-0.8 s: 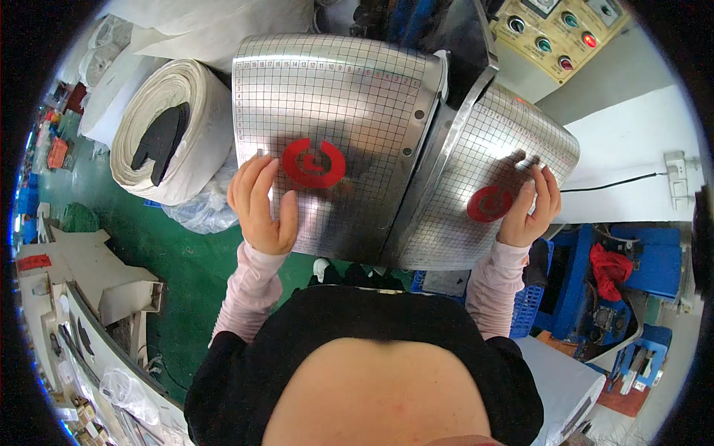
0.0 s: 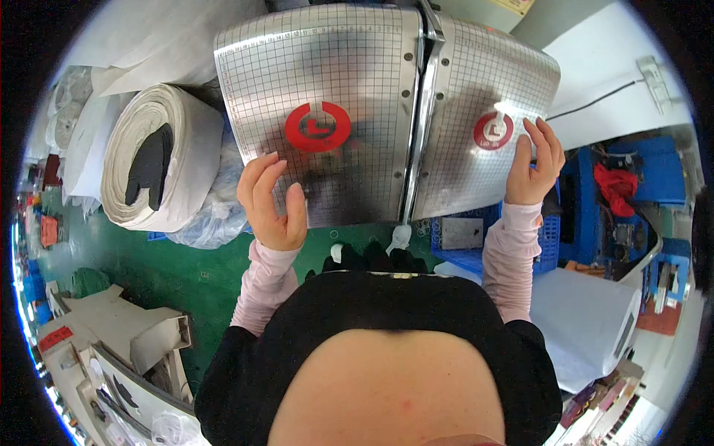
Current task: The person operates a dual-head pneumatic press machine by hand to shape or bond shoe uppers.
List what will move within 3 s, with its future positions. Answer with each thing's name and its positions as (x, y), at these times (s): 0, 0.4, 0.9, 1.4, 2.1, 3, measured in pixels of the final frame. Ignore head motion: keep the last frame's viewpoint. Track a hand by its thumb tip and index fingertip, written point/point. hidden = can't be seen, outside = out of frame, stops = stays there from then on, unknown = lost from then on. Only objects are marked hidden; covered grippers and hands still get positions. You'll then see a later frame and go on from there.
left hand: (292, 186)/(281, 164) (282, 207)/(274, 188) (270, 215)/(271, 202) (269, 220)/(264, 207) (267, 226)/(270, 214) (265, 228)/(271, 218)
right hand: (523, 135)/(526, 121) (502, 111)/(502, 96) (504, 101)/(497, 90) (504, 102)/(498, 92) (504, 101)/(495, 90) (497, 89)/(489, 83)

